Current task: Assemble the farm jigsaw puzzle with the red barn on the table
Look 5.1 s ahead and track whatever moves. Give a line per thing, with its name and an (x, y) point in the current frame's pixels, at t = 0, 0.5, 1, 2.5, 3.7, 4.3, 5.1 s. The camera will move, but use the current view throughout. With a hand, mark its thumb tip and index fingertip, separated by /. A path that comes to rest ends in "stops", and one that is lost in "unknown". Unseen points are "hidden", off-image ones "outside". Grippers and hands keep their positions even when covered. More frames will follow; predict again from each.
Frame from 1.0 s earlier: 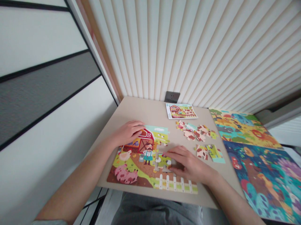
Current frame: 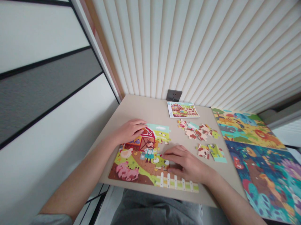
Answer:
green puzzle piece with white sheep: (161, 162) (161, 163) (161, 163) (171, 151) (186, 148) stops
cow puzzle piece with yellow-green edge: (203, 151) (203, 151) (203, 151) (203, 151) (168, 160) (163, 160) (207, 158)
left hand: (143, 130)/(148, 128) (148, 146)/(154, 147) (151, 165)/(156, 167) (151, 160)/(157, 162) (151, 158)/(155, 158) (153, 163)/(159, 164) (149, 142)/(154, 139)
right hand: (169, 171)/(160, 159) (171, 164)/(162, 158) (169, 169)/(164, 162) (179, 159)/(173, 149) (167, 167)/(172, 155) (171, 169)/(166, 157) (211, 167)/(211, 156)

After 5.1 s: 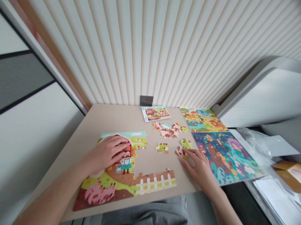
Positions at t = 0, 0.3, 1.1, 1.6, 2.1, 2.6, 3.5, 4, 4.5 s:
small green grass puzzle piece: (183, 129) (183, 129) (185, 130) (186, 134) (163, 151) (151, 159) (183, 134) stops
cow puzzle piece with yellow corner: hidden hidden hidden hidden hidden hidden (176, 128) (175, 128) (159, 141)
left hand: (125, 152)/(131, 148) (120, 147)/(125, 143) (117, 149)/(119, 139) (118, 149)/(120, 139) stops
right hand: (184, 159)/(183, 150) (188, 146)/(186, 141) (184, 133)/(186, 125) (191, 131)/(191, 124) (167, 152)/(163, 143) (158, 163)/(152, 154) (188, 136)/(186, 135) (177, 130)/(176, 124) (163, 144)/(160, 134)

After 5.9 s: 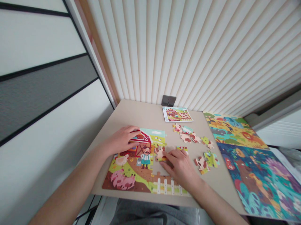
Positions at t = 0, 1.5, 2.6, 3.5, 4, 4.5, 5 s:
cow puzzle piece with yellow corner: (160, 154) (178, 141) stops
brown-spotted cow puzzle piece: (186, 137) (186, 137) (184, 136) (159, 154) (158, 155) (162, 155) (162, 159)
right hand: (163, 163)/(162, 155) (192, 142)/(194, 136) (191, 142)/(190, 130) (162, 161)/(160, 149) (161, 163)/(159, 150) (167, 161)/(163, 147) (172, 159)/(162, 152)

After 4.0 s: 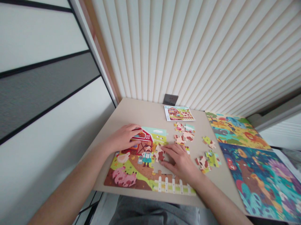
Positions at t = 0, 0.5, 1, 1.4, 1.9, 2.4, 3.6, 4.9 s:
brown-spotted cow puzzle piece: (159, 153) (163, 153) (163, 158) (162, 156) (163, 151) (169, 150) (196, 135) (200, 135)
cream cow-body puzzle piece: (188, 136) (188, 136) (188, 136) (188, 136) (188, 136) (188, 136) (188, 136) (177, 147)
right hand: (162, 161)/(160, 148) (168, 160)/(164, 146) (173, 158)/(163, 150) (166, 165)/(162, 150) (169, 156)/(162, 148) (176, 156)/(171, 147) (190, 144)/(193, 136) (178, 156)/(179, 140)

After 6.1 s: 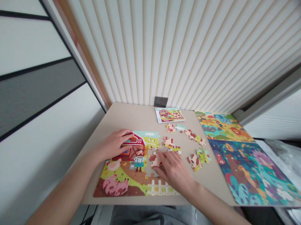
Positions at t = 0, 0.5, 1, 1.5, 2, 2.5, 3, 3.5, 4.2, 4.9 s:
cow puzzle piece with yellow-green edge: (194, 162) (194, 162) (194, 162) (194, 162) (194, 162) (194, 162) (193, 161) (188, 166) (153, 156) (155, 157)
cream cow-body puzzle piece: (156, 159) (186, 137) stops
left hand: (132, 146)/(135, 137) (132, 145)/(134, 136) (131, 146)/(133, 136) (130, 144)/(132, 136) (130, 143)/(132, 136) (129, 143)/(132, 137) (130, 143)/(133, 137) (131, 143)/(134, 138) (136, 144)/(140, 139) (145, 163)/(153, 160)
right hand: (155, 167)/(157, 153) (190, 139)/(189, 136) (209, 169)/(205, 163) (205, 167)/(202, 162) (215, 164)/(212, 162) (201, 164)/(204, 157) (194, 175)/(194, 165) (190, 172)/(190, 159) (160, 160)/(154, 152) (163, 161)/(155, 154)

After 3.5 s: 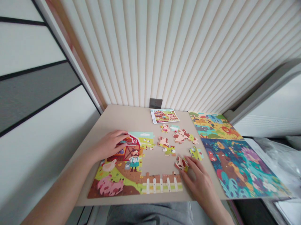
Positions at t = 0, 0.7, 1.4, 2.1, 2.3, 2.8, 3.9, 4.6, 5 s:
cow puzzle piece with yellow-green edge: (182, 164) (148, 155) (150, 157) (160, 158) stops
cow puzzle piece with yellow corner: (163, 142) (163, 142) (163, 142) (163, 142) (163, 142) (162, 143) (167, 143) (172, 140) (164, 141)
left hand: (126, 144)/(130, 139) (131, 145)/(135, 140) (140, 162)/(148, 160) (138, 153)/(144, 149) (139, 158)/(146, 154) (142, 171)/(152, 167) (129, 144)/(132, 140) stops
right hand: (184, 170)/(184, 158) (155, 160)/(149, 152) (157, 160)/(150, 153) (171, 159)/(165, 154) (174, 160)/(168, 155) (165, 149)/(163, 140) (175, 146)/(171, 139) (178, 143)/(174, 139) (170, 146)/(166, 144)

